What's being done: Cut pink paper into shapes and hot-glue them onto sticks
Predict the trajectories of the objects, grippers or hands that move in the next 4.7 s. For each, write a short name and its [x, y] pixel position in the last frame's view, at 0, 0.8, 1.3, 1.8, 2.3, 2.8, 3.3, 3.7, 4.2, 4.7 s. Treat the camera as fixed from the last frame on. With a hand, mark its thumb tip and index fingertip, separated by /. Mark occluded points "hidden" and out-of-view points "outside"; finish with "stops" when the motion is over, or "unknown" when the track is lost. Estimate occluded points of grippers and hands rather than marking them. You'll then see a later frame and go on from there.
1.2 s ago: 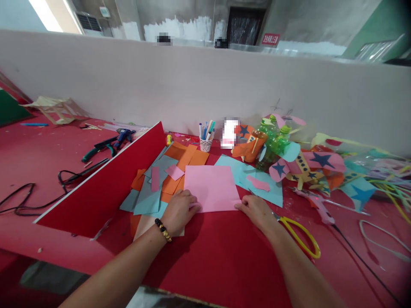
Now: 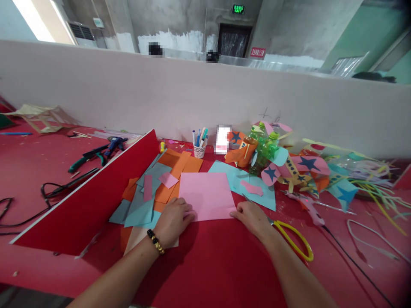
left hand: [193, 213]/[191, 220] [193, 213]/[191, 219] [193, 213]/[192, 219] [205, 226]/[212, 217] [220, 237]/[221, 216] [219, 236]/[221, 216] [218, 237]/[220, 217] [220, 237]/[219, 217] [211, 236]/[205, 214] [194, 238]/[191, 217]
right hand: [233, 212]/[240, 217] [232, 212]/[240, 216] [233, 212]/[240, 217] [232, 213]/[239, 216] [232, 212]/[238, 216] [237, 209]/[238, 212] [216, 250]/[215, 216] [216, 255]/[217, 217] [216, 253]/[216, 217] [210, 258]/[213, 218]

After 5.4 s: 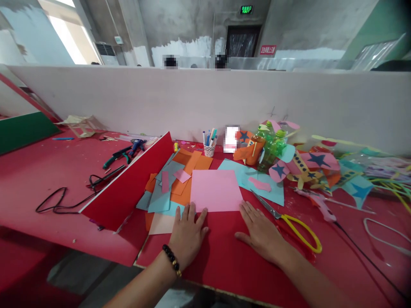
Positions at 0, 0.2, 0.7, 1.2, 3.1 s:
large pink paper sheet: [216, 190] [216, 190] [217, 191] [217, 189] [224, 177]
scissors with red and yellow handles: [283, 220] [283, 220] [283, 220] [283, 221] [243, 223]
left hand: [208, 226]/[207, 208] [206, 226]/[206, 209] [203, 215]/[202, 209] [210, 211]/[203, 208] [217, 180]/[215, 181]
right hand: [235, 233]/[238, 206] [235, 231]/[240, 206] [257, 231]/[259, 215] [298, 241]/[290, 224] [245, 239]/[239, 235]

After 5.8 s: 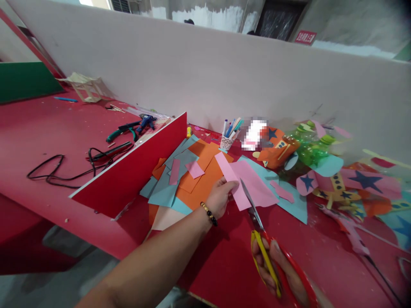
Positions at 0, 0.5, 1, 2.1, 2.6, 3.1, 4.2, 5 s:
large pink paper sheet: [247, 182] [247, 182] [247, 182] [250, 183] [248, 188] [251, 190] [253, 196] [254, 194]
scissors with red and yellow handles: [263, 234] [263, 233] hidden [258, 228] [257, 229] [253, 224] [252, 228] [250, 224]
left hand: [240, 182]/[237, 182] [241, 183]/[238, 183] [237, 179]/[234, 183] [239, 182]/[237, 183] [230, 173]/[230, 177] [233, 175]/[232, 180] [228, 171]/[228, 173] [228, 172]/[228, 175]

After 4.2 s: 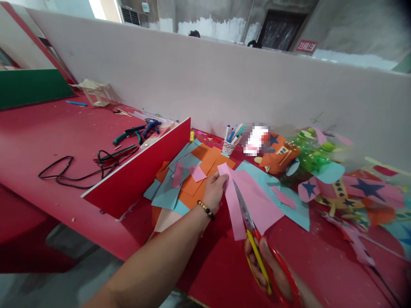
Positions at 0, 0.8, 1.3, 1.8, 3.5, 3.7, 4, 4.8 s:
scissors with red and yellow handles: [254, 233] [251, 229] [249, 227] [247, 220] hidden [245, 210] [245, 210] [268, 217]
folded pink paper strip: hidden hidden hidden [232, 199] [232, 199] [232, 199] [232, 199] [226, 182]
left hand: [230, 176]/[230, 178] [230, 176]/[230, 179] [230, 176]/[231, 177] [232, 178]/[232, 181] [235, 179]/[236, 179] [235, 178]/[237, 179] [235, 178]/[237, 180] [228, 173]/[222, 171]

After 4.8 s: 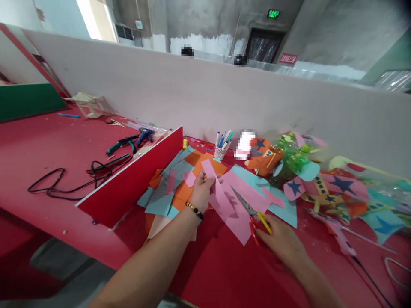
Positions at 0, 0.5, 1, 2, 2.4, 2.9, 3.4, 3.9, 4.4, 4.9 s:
scissors with red and yellow handles: [254, 215] [277, 222] stops
folded pink paper strip: [216, 186] [237, 204] [250, 218] [250, 211] [247, 206] [246, 204] [248, 206] [248, 206] [244, 204] [248, 217]
left hand: [217, 177]/[212, 175] [240, 195]/[237, 188] [247, 209]/[253, 207] [253, 218]/[244, 212] [247, 206]/[237, 204] [245, 204]/[236, 201] [242, 202]/[235, 199] [235, 201]/[234, 200] [231, 205]/[234, 195] [252, 217]/[250, 212]
right hand: [257, 227]/[257, 221] [241, 208]/[242, 212] [254, 205]/[250, 203] [260, 204]/[262, 197] [259, 206]/[260, 203] [258, 206]/[259, 205] [261, 209]/[261, 205] [262, 210]/[263, 208] [260, 213]/[261, 208] [252, 219]/[252, 213]

